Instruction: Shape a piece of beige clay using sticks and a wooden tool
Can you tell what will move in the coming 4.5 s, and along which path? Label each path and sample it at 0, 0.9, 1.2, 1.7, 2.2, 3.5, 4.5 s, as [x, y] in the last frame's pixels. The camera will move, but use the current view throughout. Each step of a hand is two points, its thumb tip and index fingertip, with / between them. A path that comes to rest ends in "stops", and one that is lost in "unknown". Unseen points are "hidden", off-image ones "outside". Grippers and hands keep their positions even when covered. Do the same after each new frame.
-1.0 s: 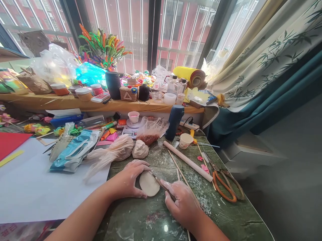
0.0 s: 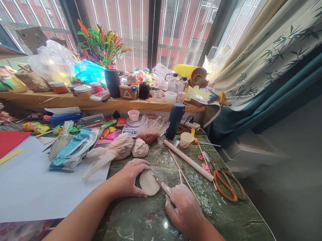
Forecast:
flat beige clay slab: [149, 183] [149, 183] [149, 183] [149, 182] [150, 183] [155, 188] [153, 190]
wooden-handled clay knife: [163, 186] [162, 186] [165, 188] [165, 181] [167, 179] [173, 167] [167, 189]
left hand: [145, 198]/[151, 172] [145, 199]/[151, 172] [145, 199]/[151, 171] [145, 199]/[150, 171] [145, 198]/[150, 171] [150, 198]/[160, 171] [155, 190]/[158, 168]
right hand: [169, 197]/[161, 184] [171, 198]/[162, 185] [169, 197]/[162, 181] [169, 185]/[159, 179] [171, 186]/[162, 178] [167, 163]/[164, 169] [161, 180]/[161, 189]

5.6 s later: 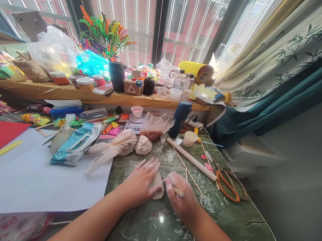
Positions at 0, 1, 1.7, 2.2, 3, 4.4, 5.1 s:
wooden-handled clay knife: [176, 190] [175, 194] [181, 182] [181, 189] [183, 207] [177, 209] [182, 192]
left hand: [158, 188]/[162, 165] [160, 189]/[161, 166] [158, 188]/[160, 163] [160, 195]/[162, 164] stops
right hand: [169, 181]/[167, 190] [167, 186]/[165, 194] [174, 175]/[170, 182] [173, 180]/[173, 191] [176, 196]/[173, 203] [171, 197]/[169, 203] [174, 186]/[169, 185]

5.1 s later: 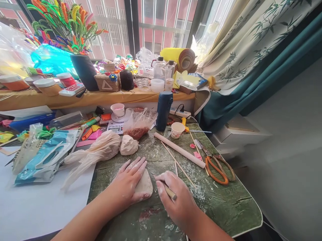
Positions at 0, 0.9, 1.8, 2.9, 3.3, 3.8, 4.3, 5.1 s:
flat beige clay slab: [144, 185] [144, 186] [144, 185] [135, 183] [132, 185] [134, 184] [135, 185] [133, 186]
wooden-handled clay knife: [168, 190] [163, 192] [175, 195] [171, 186] [170, 186] [153, 177] [141, 173] [143, 178]
left hand: [150, 196]/[148, 164] [149, 197]/[149, 165] [148, 197]/[149, 165] [137, 187]/[138, 180] [134, 194]/[140, 179] [135, 174]/[143, 164] [137, 176]/[144, 168] [137, 180]/[144, 167]
right hand: [160, 185]/[155, 185] [155, 183]/[157, 193] [168, 189]/[163, 190] [166, 185]/[160, 181] [165, 185]/[160, 180] [148, 172]/[151, 182] [134, 171]/[139, 178] [137, 179]/[140, 188]

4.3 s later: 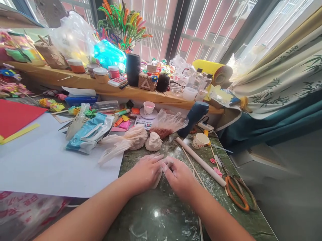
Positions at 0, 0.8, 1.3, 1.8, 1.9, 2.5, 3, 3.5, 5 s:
flat beige clay slab: [157, 177] [156, 179] [157, 176] [156, 175] [156, 175] [154, 155] [155, 184] [155, 183] [154, 189]
wooden-handled clay knife: [170, 169] [172, 174] [177, 202] [178, 201] [179, 198] [179, 201] [180, 193] [190, 183] hidden
left hand: [161, 171]/[167, 165] [160, 173]/[168, 164] [157, 179]/[165, 167] [150, 190]/[165, 167] [149, 188]/[166, 167] [149, 149]/[153, 147] [162, 170]/[165, 172] [148, 202]/[163, 172] [165, 175]/[167, 173]
right hand: [164, 164]/[167, 173] [166, 173]/[168, 181] [173, 209]/[169, 193] [174, 210]/[169, 192] [175, 209]/[171, 191] [174, 207]/[170, 192] [184, 201]/[175, 186] [191, 188]/[184, 179] [172, 177]/[171, 180]

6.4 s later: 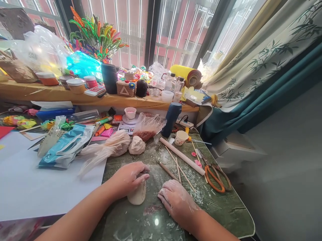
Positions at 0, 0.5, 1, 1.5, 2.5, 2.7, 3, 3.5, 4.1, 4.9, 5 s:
flat beige clay slab: [137, 192] [137, 192] [137, 192] [137, 192] [135, 192] [135, 192] [137, 191] [140, 192] [139, 192] [147, 187] [148, 175]
left hand: [148, 176]/[149, 175] [147, 176]/[149, 174] [148, 175]/[149, 174] [143, 165]/[144, 167] [142, 172]/[144, 172] [143, 173]/[144, 172] [141, 195]/[146, 175] [136, 208]/[152, 175] [142, 185]/[145, 172] [150, 184]/[148, 169] [148, 177]/[147, 166]
right hand: [161, 194]/[161, 202] [162, 194]/[160, 198] [161, 194]/[161, 201] [158, 188]/[157, 194] [145, 198]/[142, 200] [144, 197]/[143, 199] [162, 184]/[155, 175] [169, 176]/[161, 167] [171, 177]/[162, 166] [173, 175]/[166, 165] [175, 172]/[168, 165]

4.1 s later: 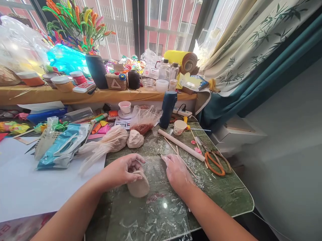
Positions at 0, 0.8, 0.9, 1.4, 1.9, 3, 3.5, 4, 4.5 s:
flat beige clay slab: [138, 184] [145, 179] [146, 168] [145, 172] [147, 176] stops
wooden-handled clay knife: hidden hidden [169, 157] [177, 162] [163, 163] [155, 194] [155, 193] [147, 203] [146, 212]
left hand: [141, 178]/[143, 165] [148, 176]/[146, 161] [146, 169]/[144, 159] [146, 176]/[153, 163] stops
right hand: [171, 167]/[161, 157] [172, 165]/[164, 156] [174, 161]/[166, 156] [168, 162]/[167, 163] [160, 167]/[159, 168] [154, 192]/[151, 181] [153, 190]/[150, 184] [147, 199]/[148, 201] [142, 210]/[146, 209]

